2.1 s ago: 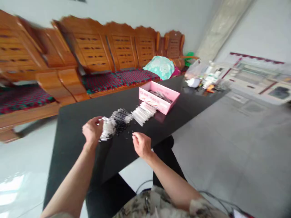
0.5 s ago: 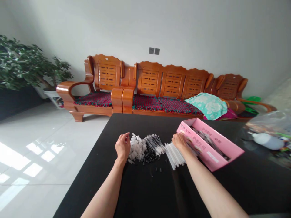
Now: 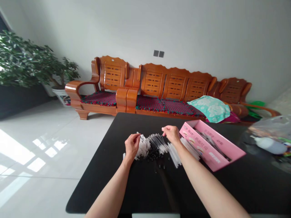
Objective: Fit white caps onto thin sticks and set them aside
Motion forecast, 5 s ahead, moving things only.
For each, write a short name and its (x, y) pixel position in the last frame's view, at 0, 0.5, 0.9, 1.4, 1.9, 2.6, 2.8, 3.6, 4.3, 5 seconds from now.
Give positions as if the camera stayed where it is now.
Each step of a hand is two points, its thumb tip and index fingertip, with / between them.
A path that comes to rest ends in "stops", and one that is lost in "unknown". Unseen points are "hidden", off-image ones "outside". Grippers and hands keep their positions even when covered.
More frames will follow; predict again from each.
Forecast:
translucent white pen barrel: hidden hidden hidden (187, 137) (162, 134) (171, 133) (169, 133) (158, 140) (156, 142) (166, 137)
thin black pen refill: (163, 134) (151, 149) (145, 135) (141, 131) (151, 135) (161, 143) (160, 144) hidden hidden hidden
left hand: (140, 137)/(142, 136) (154, 145)/(151, 148) (148, 139)/(147, 142) (145, 135)/(145, 138) (151, 140)/(151, 142) (158, 146)/(159, 148) (158, 146)/(159, 148) (148, 135)/(153, 134) (145, 134)/(152, 133) (156, 149)/(155, 147)

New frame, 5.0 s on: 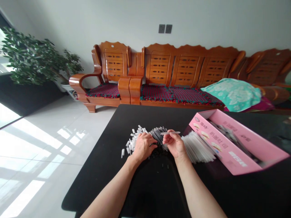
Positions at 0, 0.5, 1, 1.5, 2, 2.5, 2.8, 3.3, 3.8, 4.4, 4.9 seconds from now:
left hand: (158, 146)/(158, 143) (156, 141)/(155, 141) (155, 136)/(151, 136) (154, 136)/(153, 132) (154, 136)/(152, 135) (154, 136)/(153, 137) (154, 135)/(153, 137) (155, 135)/(153, 138) (154, 135)/(152, 133) (152, 133)/(153, 137) (152, 134)/(153, 138)
right hand: (170, 133)/(169, 132) (168, 134)/(167, 133) (166, 135)/(165, 133) (166, 134)/(165, 133) (165, 135)/(164, 134) stops

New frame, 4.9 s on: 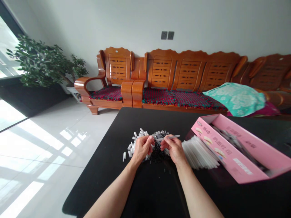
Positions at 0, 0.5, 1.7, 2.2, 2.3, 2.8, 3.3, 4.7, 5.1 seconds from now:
translucent white pen barrel: (168, 138) (168, 138) (167, 137) (168, 137) (168, 137) (170, 137) (168, 137) (157, 143) (154, 142)
left hand: (154, 138)/(155, 142) (154, 137)/(155, 143) (159, 142)/(156, 146) (157, 140)/(155, 147) (156, 139)/(155, 147) (140, 130)/(140, 132) (148, 145)/(147, 136) (144, 133)/(145, 133) (146, 134)/(147, 133)
right hand: (166, 138)/(164, 139) (166, 138)/(164, 139) (166, 138)/(165, 138) (166, 137)/(165, 138) (166, 138)/(165, 138) (168, 138)/(167, 139) (167, 138)/(165, 139) (159, 144)/(154, 144) (157, 144)/(154, 146)

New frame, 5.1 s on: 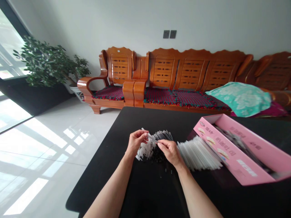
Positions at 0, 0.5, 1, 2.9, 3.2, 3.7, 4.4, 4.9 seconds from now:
translucent white pen barrel: (156, 141) (157, 141) (157, 142) (118, 137) stops
small white pen cap: (149, 135) (150, 136) (150, 136) (109, 135) stops
left hand: (148, 133)/(149, 132) (149, 134)/(151, 133) (151, 135)/(152, 133) (111, 133)/(108, 132) (111, 132)/(109, 131) (127, 128)/(129, 126) (148, 142)/(149, 139) (149, 141)/(148, 141)
right hand: (159, 143)/(156, 146) (160, 142)/(157, 147) (161, 142)/(158, 147) (187, 134)/(183, 134) (198, 142)/(197, 141) (200, 146)/(199, 147) (169, 136)/(169, 139) (172, 136)/(171, 133)

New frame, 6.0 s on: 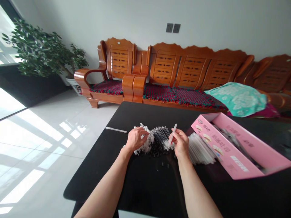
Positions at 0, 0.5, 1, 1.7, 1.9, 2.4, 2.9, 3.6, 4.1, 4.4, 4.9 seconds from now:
translucent white pen barrel: (172, 135) (172, 135) (175, 135) (177, 133) (175, 133) (176, 132) (176, 131) (179, 131) (167, 135) (177, 132) (176, 132)
thin black pen refill: hidden hidden hidden (164, 140) (148, 127) (149, 127) (150, 127) (157, 130) (159, 138) hidden hidden
left hand: (147, 136)/(150, 135) (156, 148)/(158, 145) (164, 146)/(165, 144) (162, 139)/(165, 139) (145, 125)/(145, 124) (144, 125)/(142, 125) (144, 125)/(142, 125) (152, 131)/(150, 130) (161, 139)/(158, 138) (158, 138)/(159, 138) (165, 144)/(163, 146)
right hand: (174, 132)/(173, 130) (173, 132)/(173, 130) (176, 132)/(176, 130) (178, 132)/(177, 130) (178, 132)/(178, 131) (179, 132)/(180, 131) (179, 132)/(179, 131) (181, 131)/(182, 132) (170, 133)/(170, 132) (179, 131)/(180, 131) (178, 131)/(179, 131)

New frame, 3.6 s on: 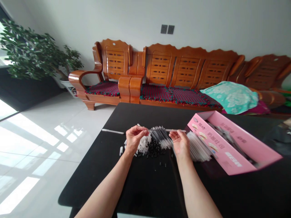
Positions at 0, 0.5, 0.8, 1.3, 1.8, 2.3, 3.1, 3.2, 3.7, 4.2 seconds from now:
translucent white pen barrel: (175, 130) (163, 135) (173, 131) (172, 132) (167, 132) stops
thin black pen refill: (153, 130) (156, 137) hidden hidden hidden hidden hidden hidden hidden hidden
left hand: (148, 131)/(146, 130) (158, 139)/(154, 138) (155, 138)/(156, 138) (162, 144)/(160, 146) (151, 132)/(153, 131) (154, 133)/(153, 135) stops
right hand: (178, 131)/(178, 131) (166, 132)/(167, 132) (175, 130)/(176, 131) (175, 130)/(175, 131) (170, 132)/(170, 130) (168, 131)/(169, 131) stops

